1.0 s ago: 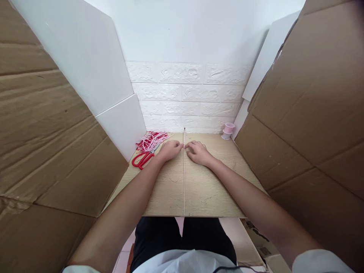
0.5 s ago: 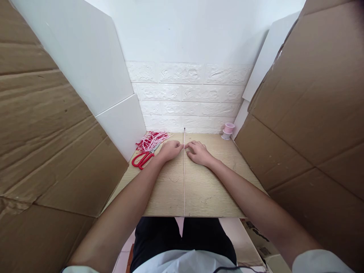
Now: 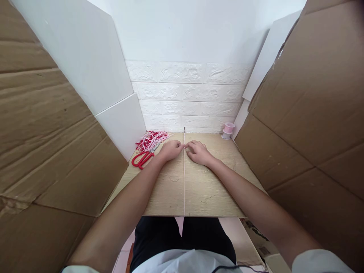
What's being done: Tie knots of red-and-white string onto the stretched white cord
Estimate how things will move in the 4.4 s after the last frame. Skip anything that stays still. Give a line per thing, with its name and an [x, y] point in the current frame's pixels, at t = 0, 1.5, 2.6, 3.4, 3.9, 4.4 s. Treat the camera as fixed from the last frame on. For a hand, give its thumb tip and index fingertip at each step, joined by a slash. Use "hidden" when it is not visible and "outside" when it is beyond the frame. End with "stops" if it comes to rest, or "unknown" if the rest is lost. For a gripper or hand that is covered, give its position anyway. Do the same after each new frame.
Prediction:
left hand: [184, 145]/[180, 151] [183, 145]/[181, 150] [183, 145]/[181, 150] [189, 146]/[182, 151] [190, 153]/[183, 157] [192, 143]/[190, 143]
right hand: [188, 152]/[185, 149] [188, 152]/[185, 148] [189, 152]/[185, 148] [192, 146]/[189, 141] [191, 150]/[185, 152] [190, 150]/[186, 154]

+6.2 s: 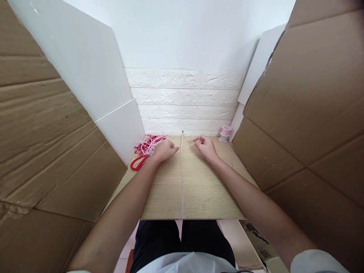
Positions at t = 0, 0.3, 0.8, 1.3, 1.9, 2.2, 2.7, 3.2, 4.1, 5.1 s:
thin pale pink string: [187, 146] [186, 146] [187, 148] [187, 149] [188, 148] [189, 147] [189, 145] [196, 148] [192, 147] [194, 146]
left hand: [179, 148]/[171, 154] [178, 149]/[170, 154] [177, 149]/[169, 155] [176, 149]/[169, 156] [176, 149]/[170, 156] [177, 149]/[170, 156] [177, 146]/[173, 151] [198, 154]/[201, 148] [193, 147]/[194, 148] [186, 145]/[191, 152]
right hand: [196, 144]/[194, 142] [194, 141]/[193, 144] [198, 142]/[197, 149] [200, 154]/[198, 153] [202, 149]/[202, 149] [206, 148]/[208, 147] [206, 144]/[206, 143] [198, 139]/[192, 138] [196, 135]/[188, 138] [207, 138]/[205, 134]

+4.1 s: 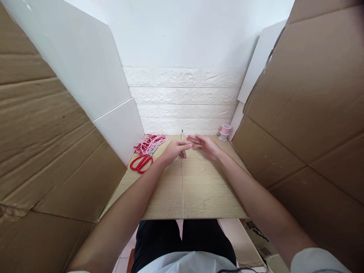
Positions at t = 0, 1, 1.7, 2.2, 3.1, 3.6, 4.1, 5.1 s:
thin pale pink string: [192, 146] [194, 145] [183, 148] [183, 145] [183, 152] [183, 153] [183, 156] [182, 158]
left hand: [192, 146]/[194, 147] [186, 144]/[191, 151] [182, 136]/[189, 146] [176, 133]/[181, 140] [178, 146]/[176, 149] [177, 149]/[176, 151] [178, 156]/[179, 154] [181, 160]/[182, 158]
right hand: [196, 134]/[188, 137] [206, 137]/[205, 133] [186, 149]/[182, 149] [188, 139]/[186, 142] [191, 160]/[193, 163] [195, 164]/[198, 165] [190, 162]/[192, 164] [185, 159]/[185, 161]

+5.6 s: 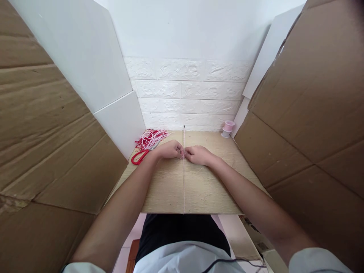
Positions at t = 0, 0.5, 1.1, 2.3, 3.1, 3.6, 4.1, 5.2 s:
thin pale pink string: [184, 154] [183, 151] [182, 148] [182, 148] [182, 150] [184, 150] [182, 147] [181, 146]
left hand: [182, 158]/[183, 157] [181, 151]/[180, 152] [171, 131]/[170, 131] [178, 142]/[176, 143] [176, 146]/[175, 147] [180, 149]/[175, 153] [180, 137]/[174, 140] [179, 136]/[176, 138]
right hand: [185, 154]/[186, 157] [187, 155]/[187, 158] [186, 154]/[187, 158] [186, 154]/[187, 158] [186, 153]/[188, 158] [185, 154]/[188, 157] [185, 153]/[188, 157] [187, 152]/[181, 150]

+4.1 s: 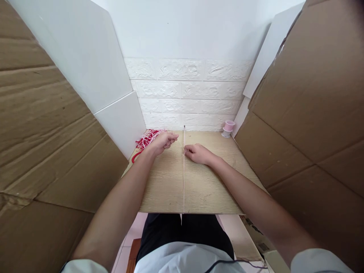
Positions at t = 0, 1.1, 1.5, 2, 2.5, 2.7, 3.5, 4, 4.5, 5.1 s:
left hand: [180, 137]/[175, 140] [179, 135]/[176, 138] [179, 137]/[175, 139] [177, 142]/[174, 146] [176, 146]/[173, 149] [176, 146]/[173, 149] [182, 153]/[181, 153] [182, 151]/[180, 151] [180, 149]/[178, 152] [181, 148]/[175, 151]
right hand: [185, 152]/[188, 157] [187, 152]/[181, 150] [190, 155]/[182, 145] [191, 155]/[193, 156] [194, 151]/[196, 152] [194, 150]/[196, 151] [187, 153]/[189, 152] [191, 152]/[191, 150] [189, 151]/[190, 153] [190, 151]/[192, 154]

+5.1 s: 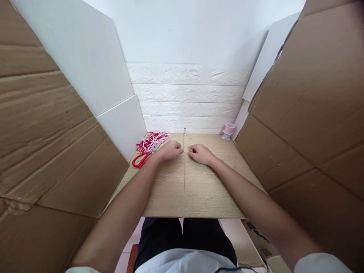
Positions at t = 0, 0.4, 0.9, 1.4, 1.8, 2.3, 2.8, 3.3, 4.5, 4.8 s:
left hand: [181, 151]/[176, 153] [181, 149]/[176, 153] [180, 150]/[174, 153] [179, 149]/[175, 152] [178, 149]/[173, 152] [182, 147]/[177, 151] [182, 142]/[180, 148] [187, 142]/[180, 152] [187, 149]/[187, 150] [186, 146]/[187, 148]
right hand: [190, 153]/[193, 156] [191, 152]/[193, 155] [192, 151]/[194, 155] [193, 149]/[195, 153] [193, 150]/[195, 153] [193, 150]/[195, 153] [192, 147]/[190, 142] [188, 153]/[184, 149] [187, 144]/[186, 153] [188, 143]/[187, 152]

